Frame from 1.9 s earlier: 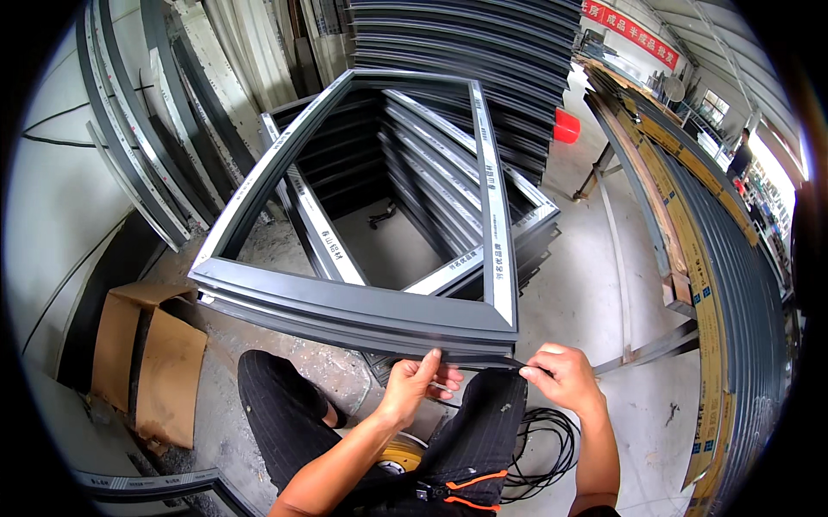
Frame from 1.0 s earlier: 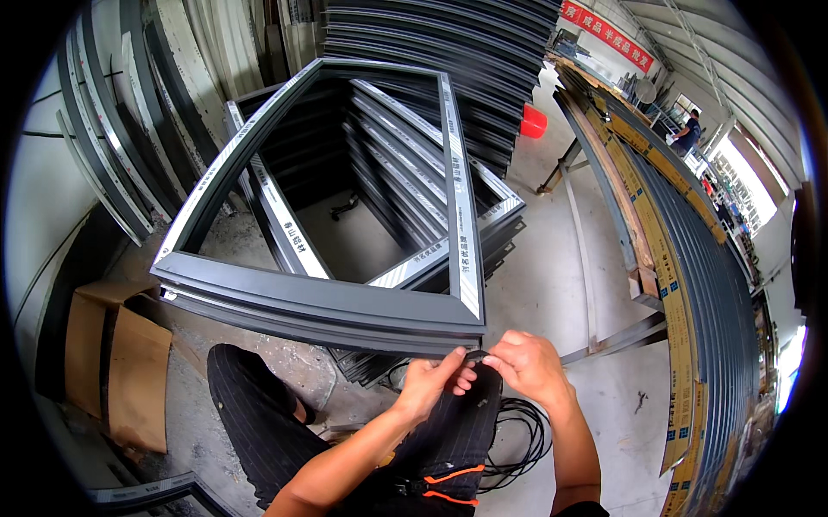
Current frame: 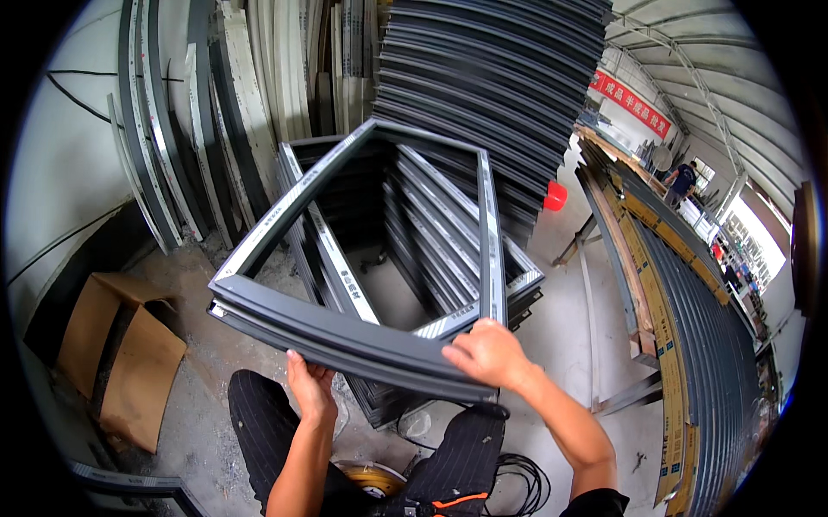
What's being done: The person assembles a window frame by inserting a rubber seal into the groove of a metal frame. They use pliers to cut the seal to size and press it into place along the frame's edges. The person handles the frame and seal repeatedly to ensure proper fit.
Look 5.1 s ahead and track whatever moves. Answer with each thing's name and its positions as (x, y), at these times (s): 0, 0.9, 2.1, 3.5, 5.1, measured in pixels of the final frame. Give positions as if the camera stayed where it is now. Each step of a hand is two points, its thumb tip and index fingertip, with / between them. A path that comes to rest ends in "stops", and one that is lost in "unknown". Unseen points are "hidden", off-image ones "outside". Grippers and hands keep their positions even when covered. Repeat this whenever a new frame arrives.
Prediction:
gray metal window frame: (373, 252) (336, 273) stops
black rubber seal strip: (481, 406) (308, 452) (311, 454) (325, 450) (319, 450)
orange-handled pliers: (446, 504) (446, 504) (366, 483) (341, 457) (345, 474)
left hand: (284, 353)/(305, 346) (273, 443)/(289, 445) (276, 453)/(280, 460) (278, 454)/(282, 460) (276, 449)/(287, 457)
right hand: (446, 356)/(466, 358) (337, 406)/(331, 389) (361, 499)/(352, 491) (339, 478)/(327, 480) (342, 484)/(337, 491)

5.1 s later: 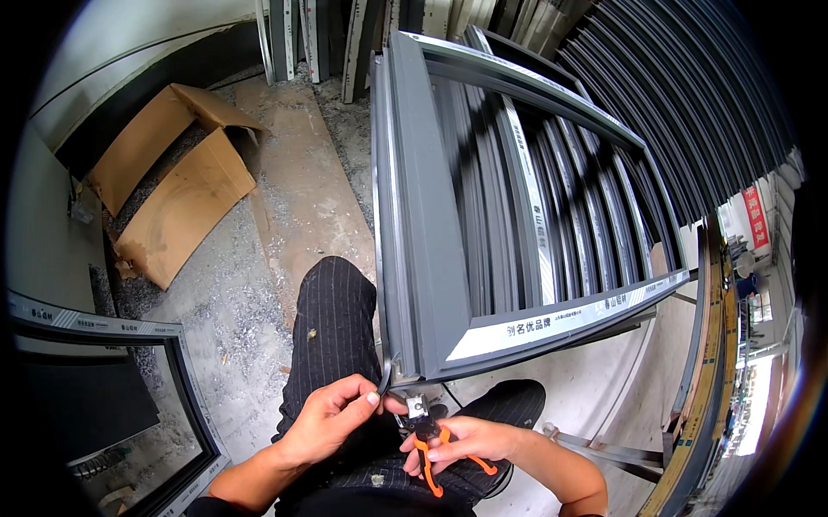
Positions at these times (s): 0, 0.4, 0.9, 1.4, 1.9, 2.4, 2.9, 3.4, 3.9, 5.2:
black rubber seal strip: (386, 379) (385, 378) (383, 378) (382, 379) (383, 380) (382, 379) (385, 383) (389, 384) (390, 381) (380, 400)
orange-handled pliers: (430, 437) (447, 439) (455, 462) (439, 440) (424, 438) (427, 432) (415, 460) (443, 418) (439, 414) (456, 484)
right hand: (429, 452)/(407, 449) (450, 464)/(419, 456) (457, 474)/(423, 474) (445, 456)/(414, 462) (427, 453)/(404, 454) (425, 444)/(405, 446) (436, 490)/(386, 465) (447, 450)/(438, 406) (448, 444)/(430, 391) (454, 493)/(463, 473)

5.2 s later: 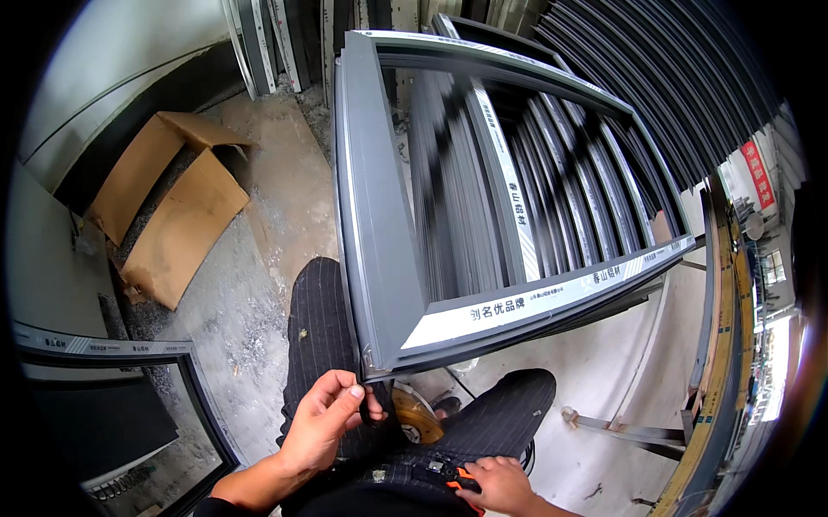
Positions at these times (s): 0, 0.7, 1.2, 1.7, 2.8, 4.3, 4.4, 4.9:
gray metal window frame: (498, 187) (498, 187) (498, 187) (498, 187) (498, 187) (488, 154) stops
black rubber seal strip: (364, 394) (377, 403) (369, 403) (389, 376) (428, 354) (460, 233) (463, 236) (464, 243)
orange-handled pliers: (459, 478) (453, 510) (453, 510) (453, 510) hidden hidden hidden hidden
left hand: (358, 388)/(363, 391) (354, 354)/(365, 359) (370, 355)/(365, 371) (345, 359)/(375, 373) (413, 346)/(420, 356) (250, 146)/(263, 165) (252, 148)/(261, 166) (257, 151)/(257, 168)
right hand: (459, 487)/(468, 467) (384, 441)/(389, 430) (381, 442)/(369, 439) (426, 393)/(426, 381) (460, 371)/(459, 359) (663, 324)/(666, 307) (665, 321)/(665, 309) (658, 324)/(655, 307)

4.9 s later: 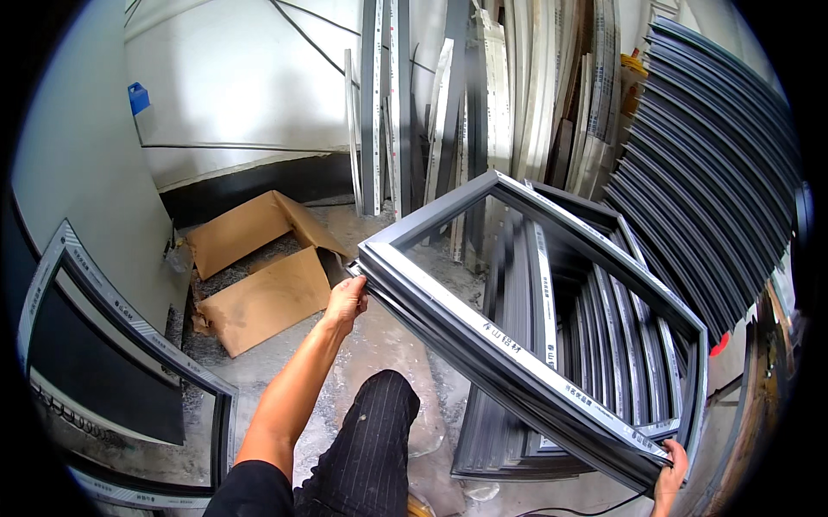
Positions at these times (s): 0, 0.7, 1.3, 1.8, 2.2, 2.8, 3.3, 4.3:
gray metal window frame: (541, 314) (543, 322) (546, 320) (544, 318) (559, 318) (578, 327) (601, 344) (582, 336)
black rubber seal strip: (505, 385) (419, 393) (545, 408) (554, 432) (575, 446) (577, 451) (529, 409) (502, 469)
left hand: (363, 276)/(360, 289) (367, 283)/(363, 291) (374, 281)/(370, 294) (397, 305)/(394, 323) (452, 355)/(457, 379) (523, 411)/(512, 432) (488, 367)/(474, 383) (500, 324)/(489, 337)
right hand: (668, 461)/(668, 446) outside (674, 450)/(669, 461) (669, 449)/(659, 458) (664, 451)/(657, 465) (660, 452)/(653, 457) (634, 441)/(635, 448) outside

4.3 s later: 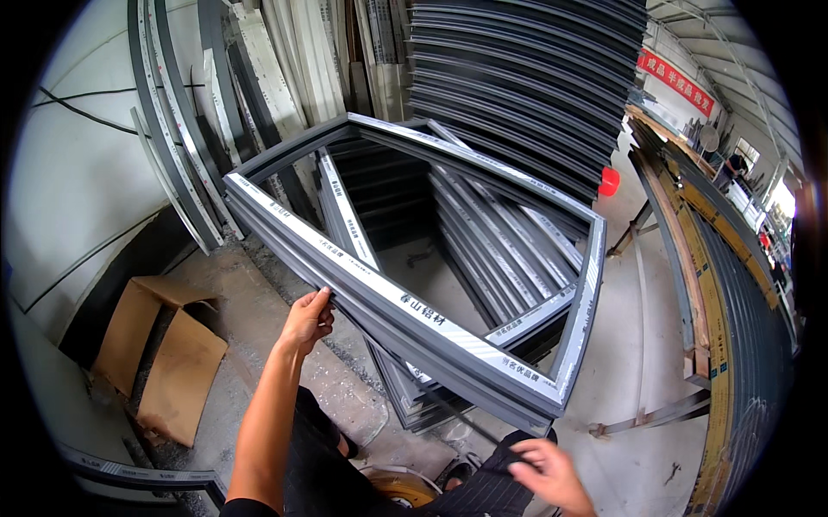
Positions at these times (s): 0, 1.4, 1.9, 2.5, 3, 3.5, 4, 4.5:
gray metal window frame: (427, 252) (457, 266) (460, 267) (442, 262) (414, 255) (406, 250) (400, 248) (422, 246)
black rubber seal strip: (446, 406) (500, 448) (512, 442) (505, 432) stops
left hand: (326, 288)/(324, 306) (431, 387)/(431, 371) (475, 414)/(481, 399) (482, 424)/(492, 410) (312, 292)/(315, 284) (329, 309)/(335, 298) (327, 307)/(333, 301) (317, 292)/(325, 283)
right hand: (510, 469)/(516, 451) (554, 446)/(564, 435) (545, 446)/(557, 436) (572, 438)/(584, 426) (535, 380)/(540, 363) (528, 377)/(535, 363) (526, 379)/(536, 366) (520, 374)/(527, 363)

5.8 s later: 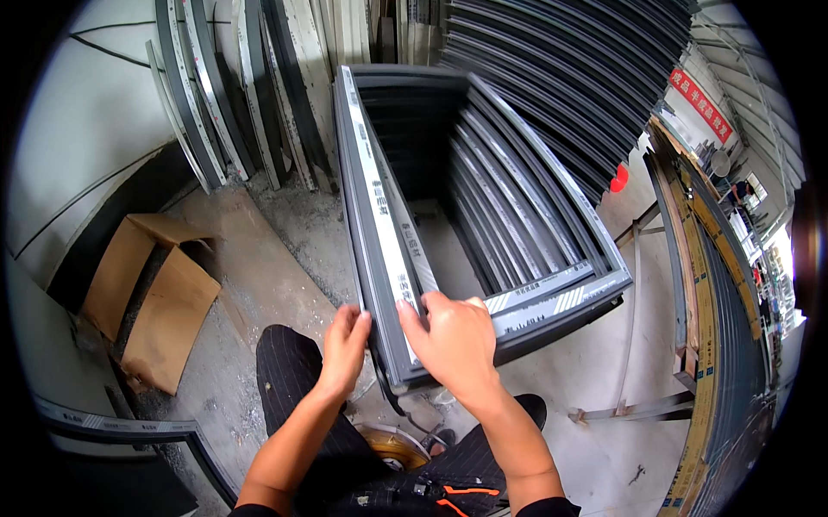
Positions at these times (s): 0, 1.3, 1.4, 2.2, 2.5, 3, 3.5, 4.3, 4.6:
black rubber seal strip: (386, 390) (385, 388) (389, 384) (423, 382) (442, 385) (443, 385) (432, 381) (406, 411) (419, 395)
orange-handled pliers: (455, 495) (438, 493) (441, 492) (420, 405) (416, 396) (415, 393) (421, 389) (444, 489) (444, 489)
left hand: (364, 312)/(370, 315) (383, 379)/(390, 387) (384, 378)/(389, 386) (375, 384)/(377, 390) (375, 384)/(371, 385) (379, 384)/(374, 385) (380, 381)/(377, 383) (385, 383)/(388, 384) (381, 359)/(383, 363)
right hand: (407, 307)/(432, 325) (443, 501)/(445, 485) (445, 499)/(445, 484) (420, 427)/(420, 397) (418, 417)/(415, 385) (425, 411)/(413, 380) (435, 408)/(426, 382) (427, 474)/(432, 444) (414, 431)/(414, 421)

